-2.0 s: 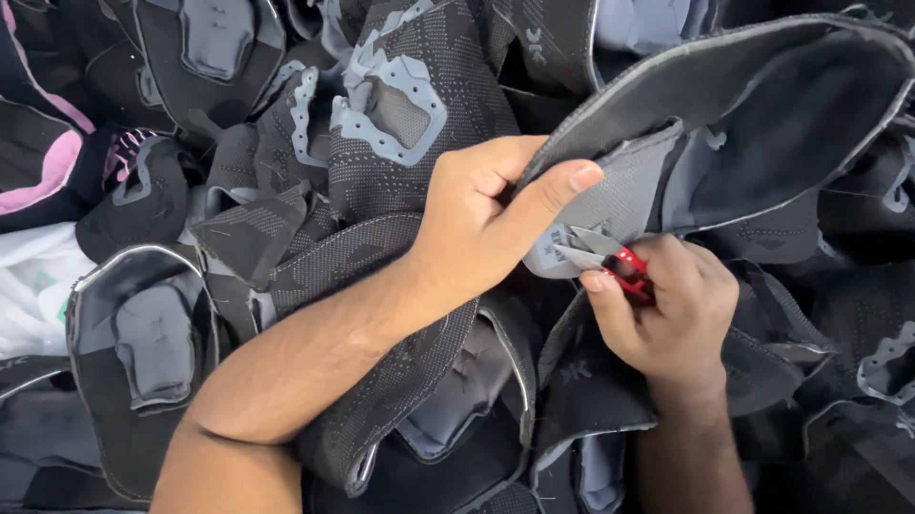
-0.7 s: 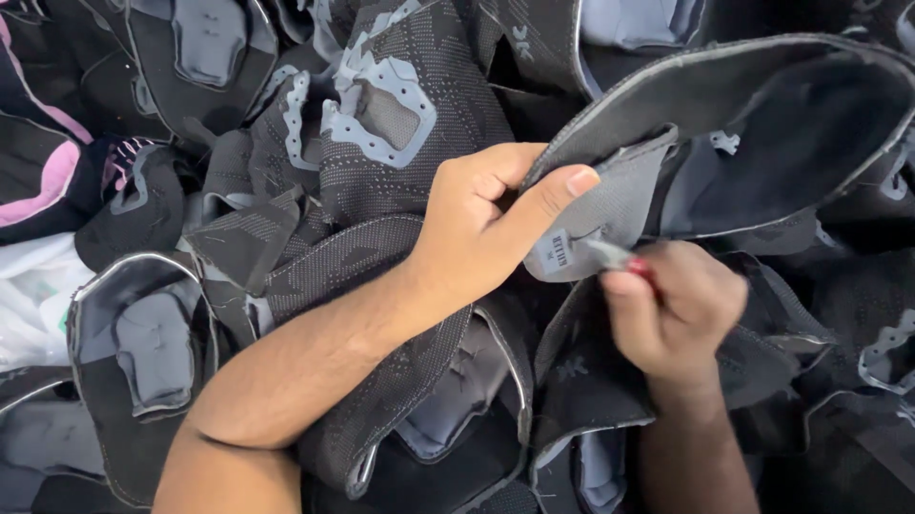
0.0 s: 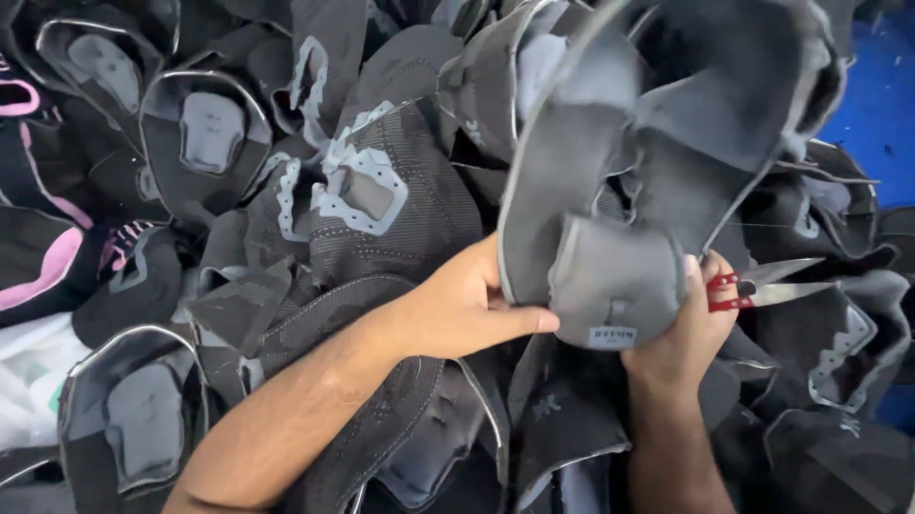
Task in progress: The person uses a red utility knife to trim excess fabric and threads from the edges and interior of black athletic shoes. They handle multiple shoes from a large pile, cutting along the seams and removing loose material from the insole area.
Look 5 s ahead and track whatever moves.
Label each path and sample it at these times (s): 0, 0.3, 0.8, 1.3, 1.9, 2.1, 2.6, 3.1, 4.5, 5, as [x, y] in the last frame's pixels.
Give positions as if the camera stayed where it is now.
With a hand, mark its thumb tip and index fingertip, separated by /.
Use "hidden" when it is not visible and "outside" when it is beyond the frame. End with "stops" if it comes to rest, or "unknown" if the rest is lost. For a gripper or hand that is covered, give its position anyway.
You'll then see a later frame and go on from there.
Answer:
red thread snips: [743, 291] [751, 285] [744, 273] [731, 268] [746, 278] [736, 268] [746, 260] [731, 263] hidden hidden
black and gray shoe upper: [658, 164] [619, 208] [586, 253] [570, 215] [572, 418] [316, 66] hidden hidden hidden hidden
black and gray shoe upper: [508, 79] [508, 79] [508, 79] [508, 79] [508, 79] [508, 79] [508, 79] [553, 104] [717, 214] [673, 227]
left hand: [549, 320]/[569, 259] [538, 287]/[547, 198] [551, 309]/[538, 275] [492, 223]/[509, 193] [558, 359]/[562, 363] [289, 131]/[328, 136] [455, 148]/[465, 131] [500, 152]/[474, 108] [578, 303]/[646, 203] [541, 282]/[569, 155]
right hand: [687, 261]/[679, 289] [699, 260]/[692, 272] [775, 308]/[655, 255] [695, 274]/[664, 225] [773, 277]/[706, 259] [790, 268]/[715, 272] [763, 245]/[706, 264] [721, 237]/[686, 252] [727, 246]/[715, 217] [770, 246]/[723, 193]

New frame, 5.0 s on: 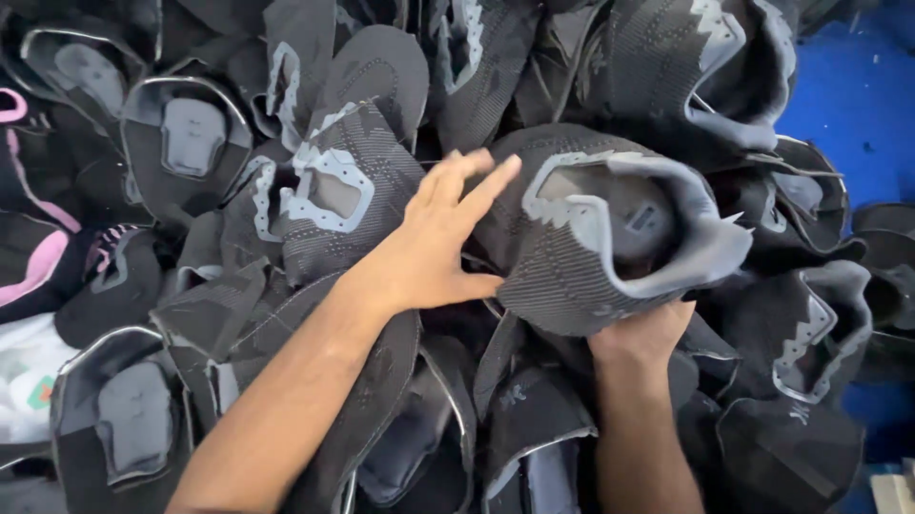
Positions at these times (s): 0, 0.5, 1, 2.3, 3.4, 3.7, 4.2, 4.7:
red thread snips: hidden [676, 277] [660, 256] [631, 224] [695, 206] [646, 231] [630, 238] [723, 257]
black and gray shoe upper: [608, 228] [468, 154] [504, 223] [431, 95] [481, 148] [538, 170] [516, 176] [565, 194]
left hand: [497, 283]/[514, 162] [382, 195]/[426, 167] [489, 237]/[487, 162] [428, 176]/[439, 191] [456, 231]/[466, 209] [468, 232]/[506, 202] [448, 207]/[487, 180] [518, 281]/[512, 248]
right hand: [701, 243]/[663, 194] [659, 261]/[621, 274] [649, 244]/[611, 238] [646, 225]/[604, 225] [706, 216]/[673, 201] [602, 215]/[598, 229] [591, 239]/[587, 248] [643, 226]/[706, 203]

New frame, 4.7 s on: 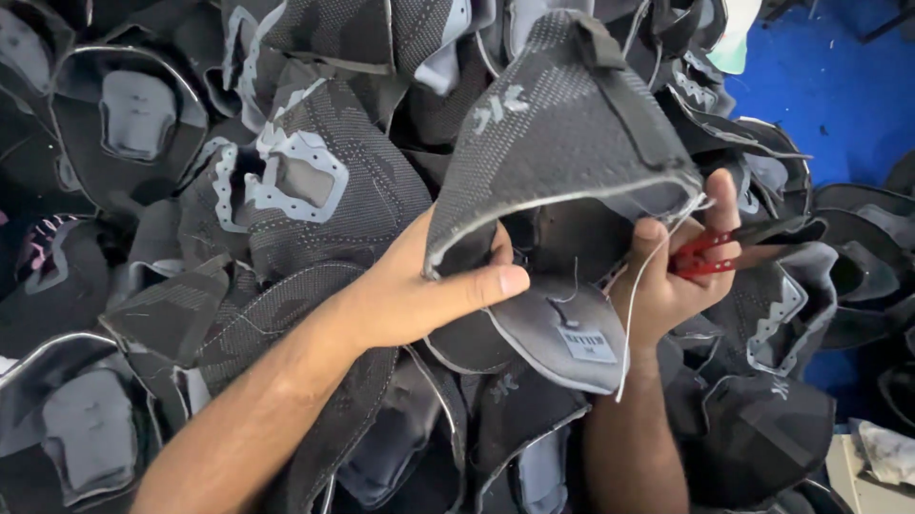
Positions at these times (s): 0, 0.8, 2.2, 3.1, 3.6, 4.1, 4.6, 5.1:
red thread snips: [729, 250] [689, 229] [571, 241] [545, 248] [606, 245] [579, 227] [568, 249] [597, 251]
black and gray shoe upper: [565, 186] [563, 186] [494, 169] [519, 176] [518, 185] [507, 183] [536, 185] [537, 191]
left hand: [516, 286]/[508, 247] [518, 282]/[515, 192] [447, 173]/[477, 162] [486, 208]/[503, 215] [477, 200]/[482, 236] [471, 199]/[496, 190] [497, 241]/[507, 228] [487, 248]/[487, 224]
right hand: [644, 217]/[711, 191] [644, 203]/[670, 195] [539, 249]/[582, 241] [525, 256]/[555, 256] [585, 259]/[591, 267] [555, 228]/[580, 249] [537, 250]/[562, 256] [591, 259]/[579, 281]

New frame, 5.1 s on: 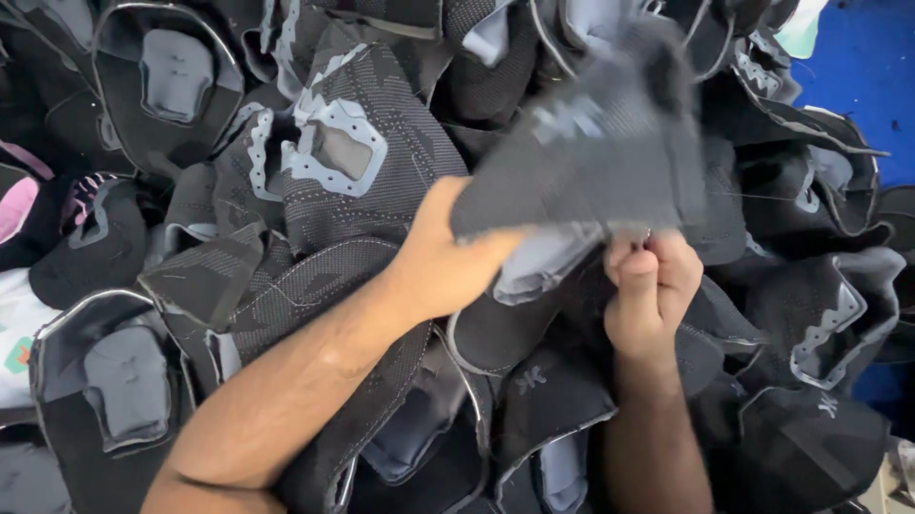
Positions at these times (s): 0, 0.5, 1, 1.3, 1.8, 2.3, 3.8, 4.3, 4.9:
red thread snips: [640, 240] [608, 272] [553, 293] [685, 248] [691, 239] [607, 219] [584, 248] [718, 253] [691, 277]
black and gray shoe upper: [586, 171] [591, 197] [526, 135] [469, 112] [505, 106] [516, 92] [565, 144] [569, 143] [570, 129]
left hand: [527, 228]/[529, 204] [543, 243]/[552, 220] [487, 163]/[492, 128] [426, 133]/[458, 84] [494, 152]/[495, 105] [500, 158]/[474, 105] [532, 197]/[534, 174] [507, 187]/[519, 154] [520, 194]/[531, 173]
right hand: [634, 248]/[618, 270] [571, 248]/[599, 270] [526, 278]/[554, 239] [664, 248]/[656, 212] [655, 212]/[654, 210] [589, 218]/[615, 216] [553, 250]/[592, 262] [716, 258]/[660, 268] [654, 254]/[632, 244]

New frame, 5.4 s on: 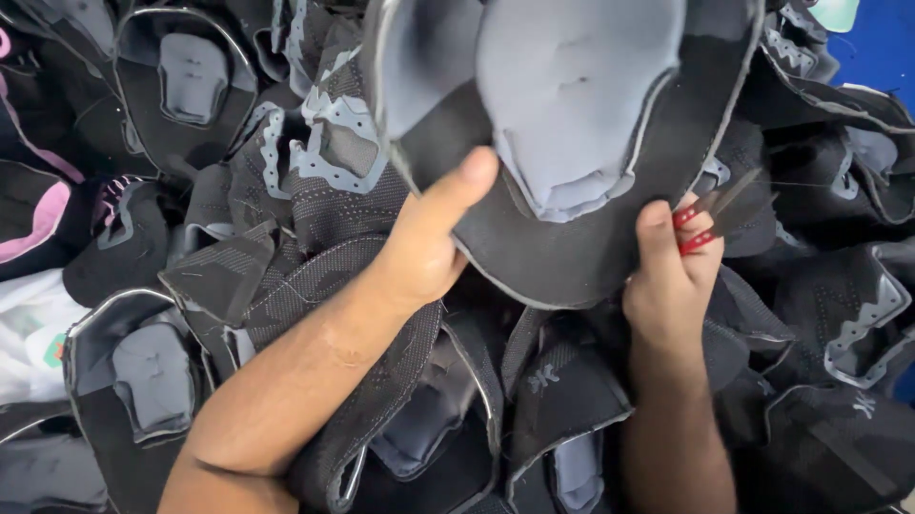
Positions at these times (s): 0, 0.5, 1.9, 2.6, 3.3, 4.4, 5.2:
red thread snips: [708, 218] [720, 223] [621, 235] [608, 221] [663, 207] [602, 219] [591, 236]
black and gray shoe upper: [565, 121] [592, 139] [529, 105] [424, 91] [392, 67] [520, 75] [495, 73]
left hand: [481, 159]/[531, 134] [579, 265]/[583, 224] [539, 222]/[522, 144] [521, 189]/[476, 113] [506, 176]/[459, 97] [510, 181]/[496, 133] [497, 167]/[478, 138]
right hand: [669, 213]/[673, 222] [656, 218]/[650, 215] [599, 234]/[627, 242] [585, 226]/[614, 231] [656, 221]/[655, 218] [562, 227]/[618, 202] [571, 239]/[601, 238]

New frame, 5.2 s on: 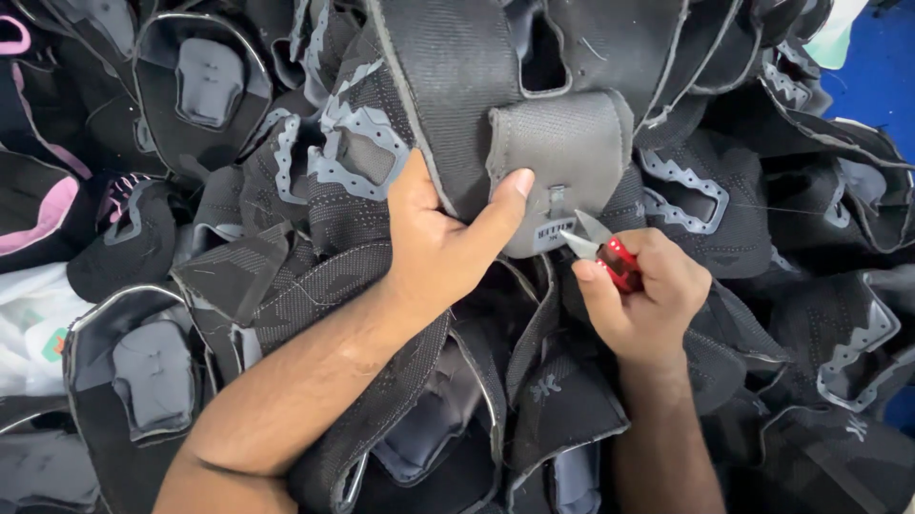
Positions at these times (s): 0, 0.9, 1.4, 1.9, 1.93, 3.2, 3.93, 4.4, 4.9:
red thread snips: [603, 253] [617, 248] [656, 249] [733, 232] [729, 236] [779, 230] [716, 220] [721, 235] [751, 317]
black and gray shoe upper: [522, 93] [484, 106] [457, 98] [535, 106] [536, 106] [596, 244] [619, 170] [663, 226] [564, 118]
left hand: [520, 182]/[502, 154] [551, 222]/[523, 153] [532, 204]/[498, 144] [545, 228]/[541, 165] [545, 228]/[541, 166] [484, 177]/[547, 184] [569, 302]/[585, 248] [536, 452]/[618, 241] [503, 173]/[530, 136]
right hand: [585, 255]/[613, 255] [587, 250]/[620, 257] [641, 263]/[646, 264] [718, 251]/[716, 238] [714, 255]/[711, 242] [794, 226]/[698, 238] [739, 236]/[664, 192] [663, 239]/[702, 174] [741, 317]/[719, 252]

